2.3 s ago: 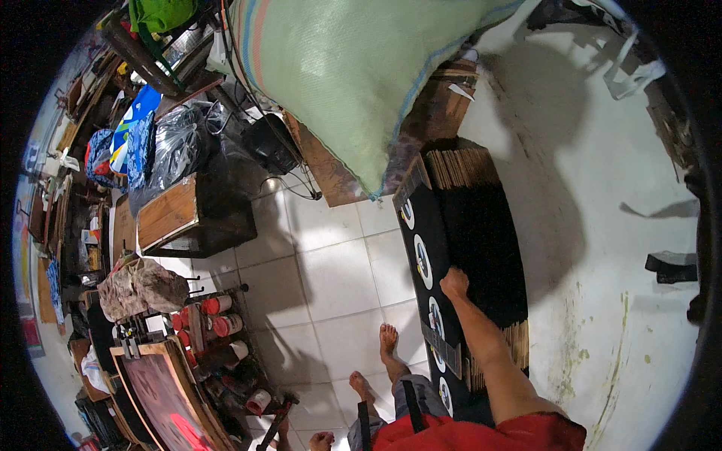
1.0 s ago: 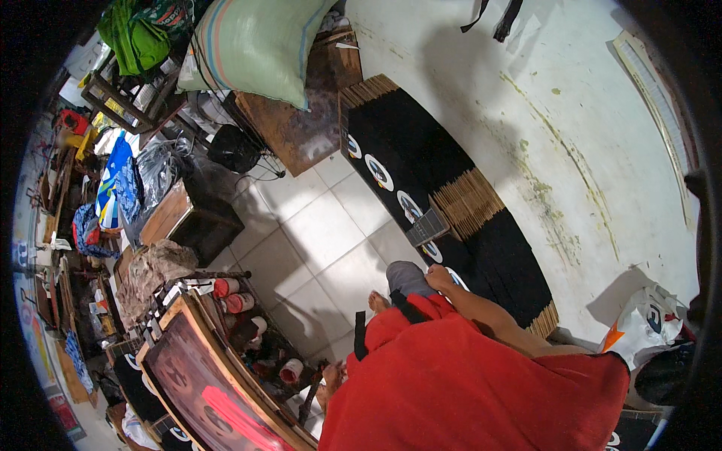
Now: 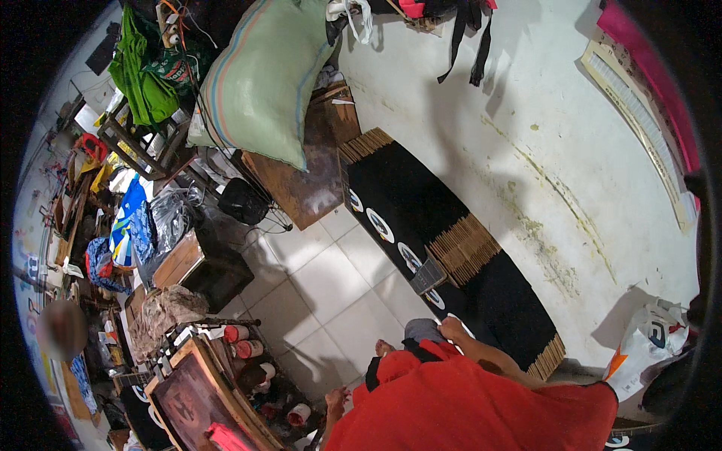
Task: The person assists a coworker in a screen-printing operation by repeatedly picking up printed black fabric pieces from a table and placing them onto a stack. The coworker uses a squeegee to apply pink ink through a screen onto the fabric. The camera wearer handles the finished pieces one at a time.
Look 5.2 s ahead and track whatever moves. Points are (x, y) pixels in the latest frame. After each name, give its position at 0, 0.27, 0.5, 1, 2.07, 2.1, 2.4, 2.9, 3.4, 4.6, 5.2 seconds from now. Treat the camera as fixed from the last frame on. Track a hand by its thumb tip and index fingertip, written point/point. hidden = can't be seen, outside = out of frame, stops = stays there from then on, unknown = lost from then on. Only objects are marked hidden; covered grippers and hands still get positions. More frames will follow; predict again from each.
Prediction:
board with black cat-print fabric: hidden hidden hidden hidden hidden hidden hidden hidden hidden (257, 444) (234, 446)
left hand: (343, 388)/(346, 388) (340, 378)/(342, 379) (358, 384)/(360, 384) (410, 407)/(407, 410) (362, 421)/(363, 420) (360, 422)/(362, 422) (363, 427)/(368, 430) (397, 422)/(394, 421) (397, 427)/(396, 426) (359, 438)/(361, 434) outside
right hand: (437, 328)/(444, 327) (440, 326)/(445, 326) (440, 311)/(443, 314) (449, 306)/(450, 308) (410, 360)/(411, 360) (404, 363)/(405, 363) outside unknown

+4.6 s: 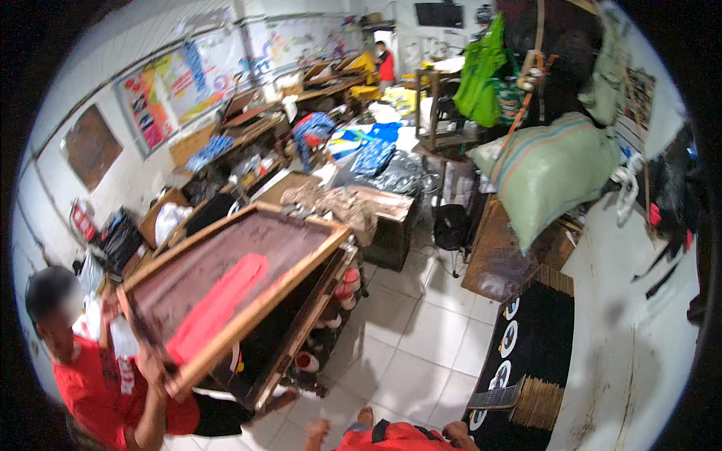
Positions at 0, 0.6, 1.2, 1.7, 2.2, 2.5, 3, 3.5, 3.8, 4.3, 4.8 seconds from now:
board with black cat-print fabric: (269, 333) (259, 311) (297, 339) (440, 361) (512, 315) (512, 377) (450, 445) (451, 437) outside outside outside
left hand: (321, 420)/(324, 420) (241, 408)/(242, 411) (221, 419)/(221, 424) (323, 333)/(314, 324) (446, 187)/(415, 194) (522, 298)/(483, 285) outside (406, 436)/(414, 422) (315, 450)/(313, 439) (346, 450)/(343, 443) outside
right hand: (442, 429)/(442, 431) (304, 342)/(308, 341) (348, 372)/(346, 366) (478, 447)/(481, 434) outside/(494, 446) outside outside outside outside outside outside

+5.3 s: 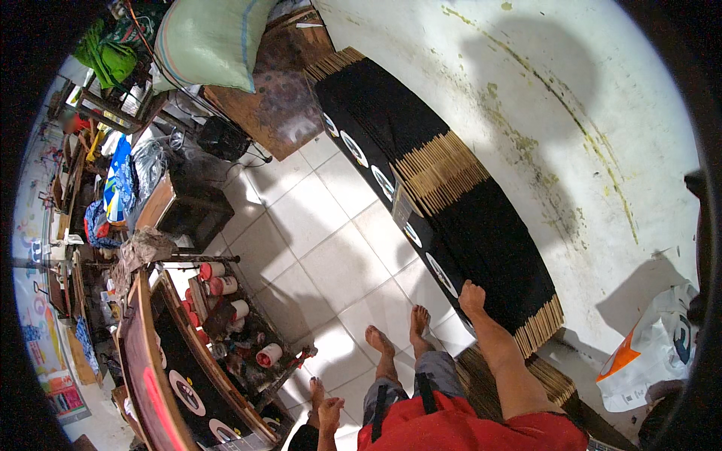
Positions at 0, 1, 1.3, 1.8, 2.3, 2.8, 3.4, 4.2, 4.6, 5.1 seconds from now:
left hand: (341, 401)/(340, 400) (348, 393)/(349, 393) (333, 380)/(334, 381) (316, 360)/(318, 362) (335, 374)/(337, 375) (369, 357)/(367, 358) (373, 353)/(368, 348) (374, 351)/(371, 352) (375, 348)/(371, 349) (372, 355)/(371, 355)
right hand: (467, 291)/(469, 288) (455, 320)/(460, 314) (450, 351)/(455, 345) (441, 372)/(446, 370) (454, 325)/(456, 324) (444, 269)/(446, 270) (458, 289)/(461, 288) (450, 285)/(454, 283) (449, 279)/(455, 281) (441, 278)/(444, 282)

